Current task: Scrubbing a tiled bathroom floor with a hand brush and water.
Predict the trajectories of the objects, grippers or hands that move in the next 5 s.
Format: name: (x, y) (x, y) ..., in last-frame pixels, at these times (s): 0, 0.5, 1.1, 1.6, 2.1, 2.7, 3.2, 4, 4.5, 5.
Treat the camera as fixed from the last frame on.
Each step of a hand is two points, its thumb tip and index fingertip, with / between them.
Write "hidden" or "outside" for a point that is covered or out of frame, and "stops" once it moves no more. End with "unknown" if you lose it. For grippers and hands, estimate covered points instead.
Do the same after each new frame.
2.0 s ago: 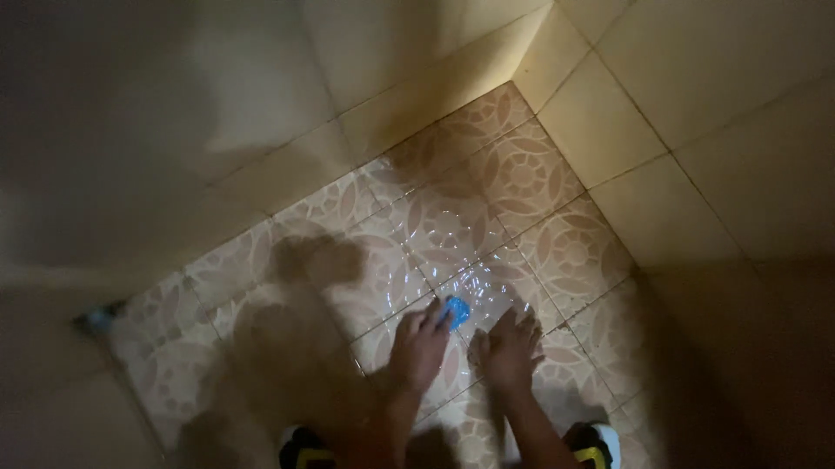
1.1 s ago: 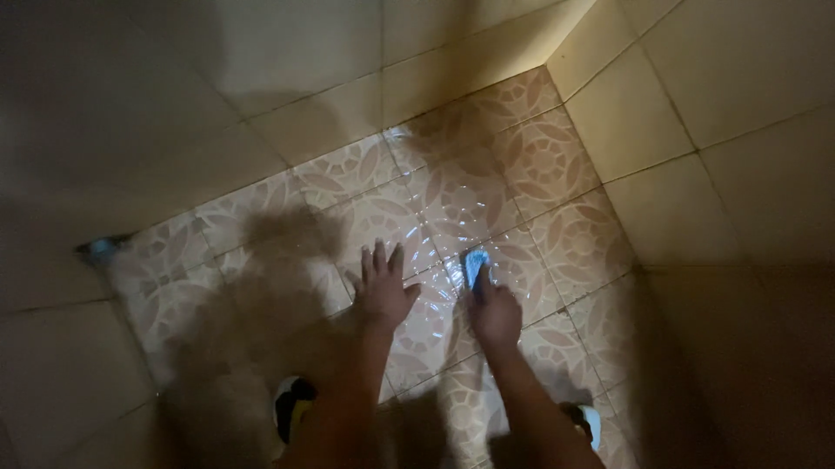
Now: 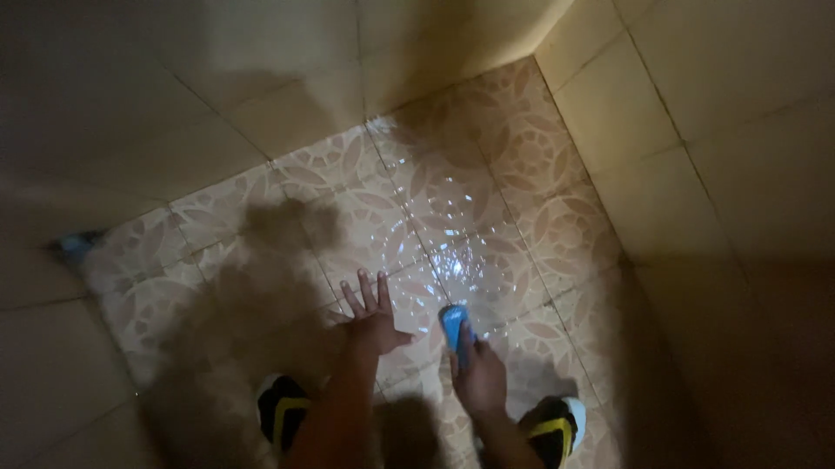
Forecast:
blue hand scrub brush: (457, 328) (484, 315) (504, 325) (515, 328) (494, 317) (478, 307) (456, 300) (415, 250) (452, 246) (479, 239)
left hand: (417, 344)/(379, 277) (415, 344)/(376, 278) (408, 341)/(369, 274) (403, 346)/(370, 276) stops
right hand: (455, 351)/(468, 318) (475, 340)/(494, 309) (493, 343)/(520, 320) (504, 343)/(531, 322) (493, 343)/(493, 339) (480, 330)/(489, 310) (460, 328)/(462, 290) (411, 282)/(417, 251) (445, 276)/(458, 246) (468, 266)/(484, 242)

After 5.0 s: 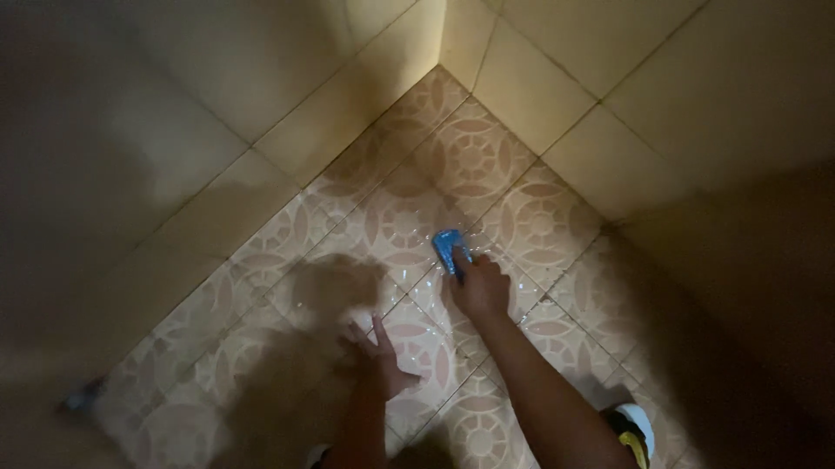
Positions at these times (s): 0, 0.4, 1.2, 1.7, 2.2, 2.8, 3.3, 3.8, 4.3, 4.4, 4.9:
blue hand scrub brush: (451, 250) (503, 258) (526, 296) (517, 301) (549, 310) (571, 344) (566, 329) (550, 304) (512, 293) (486, 317) (442, 319)
right hand: (450, 280)/(457, 251) (497, 284)/(507, 270) (524, 321)/(536, 295) (515, 324)/(521, 309) (537, 333)/(561, 301) (559, 358)/(584, 333) (557, 345)/(584, 345) (539, 322)/(562, 294) (511, 321)/(521, 292) (495, 340)/(488, 311) (453, 326)/(456, 334)

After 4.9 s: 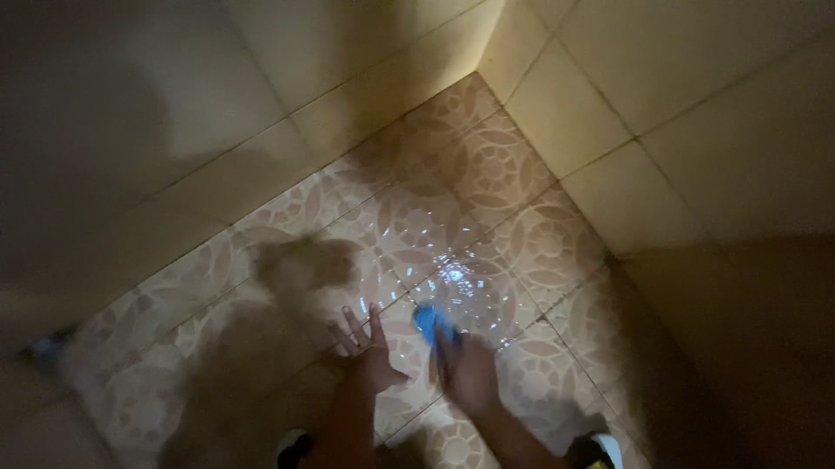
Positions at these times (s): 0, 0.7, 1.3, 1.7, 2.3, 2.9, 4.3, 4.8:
blue hand scrub brush: (434, 327) (417, 317) (380, 299) (356, 337) (327, 320) (288, 370) (225, 305) (189, 290)
left hand: (411, 382)/(371, 308) (385, 390)/(384, 335) (373, 344)/(354, 324) (351, 342)/(333, 331) (336, 346)/(317, 313) (278, 382)/(283, 362) (230, 319)/(220, 298) (198, 300)/(197, 286)
right hand: (444, 335)/(446, 344) (429, 347)/(420, 314) (388, 340)/(394, 315) (374, 367)/(354, 335) (434, 335)/(447, 302) (436, 338)/(467, 286) (435, 335)/(471, 285) (433, 341)/(472, 293)

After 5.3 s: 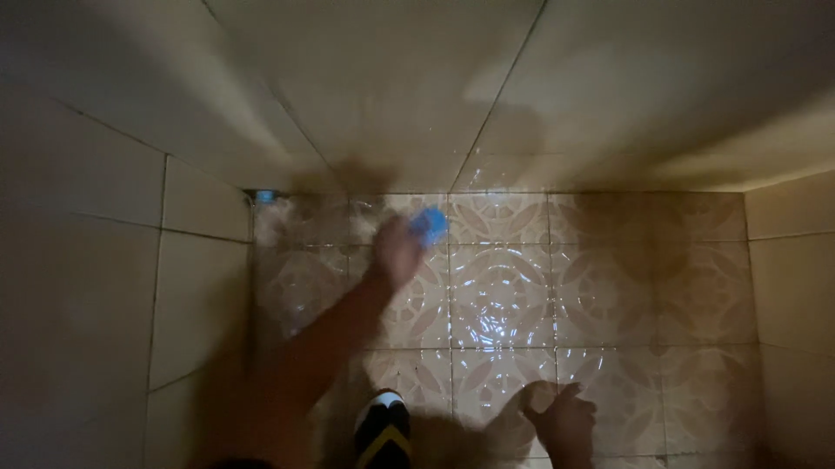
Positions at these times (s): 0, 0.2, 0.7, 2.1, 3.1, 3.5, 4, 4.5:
blue hand scrub brush: (427, 227) (445, 255) (456, 216) (513, 222) (495, 208) (521, 289) (517, 334) (523, 345)
left hand: (425, 237)/(433, 228) (446, 256)/(442, 261) (461, 226)/(449, 239) (505, 234)/(510, 227) (487, 233)/(502, 213) (528, 301)/(528, 299) (499, 346)/(523, 342) (520, 347)/(510, 356)
right hand: (521, 395)/(582, 385) (521, 399)/(581, 389) (517, 406)/(581, 391) (517, 400)/(577, 395) (514, 402)/(574, 397) (518, 400)/(575, 399) (524, 401)/(573, 400) (514, 412)/(577, 400)

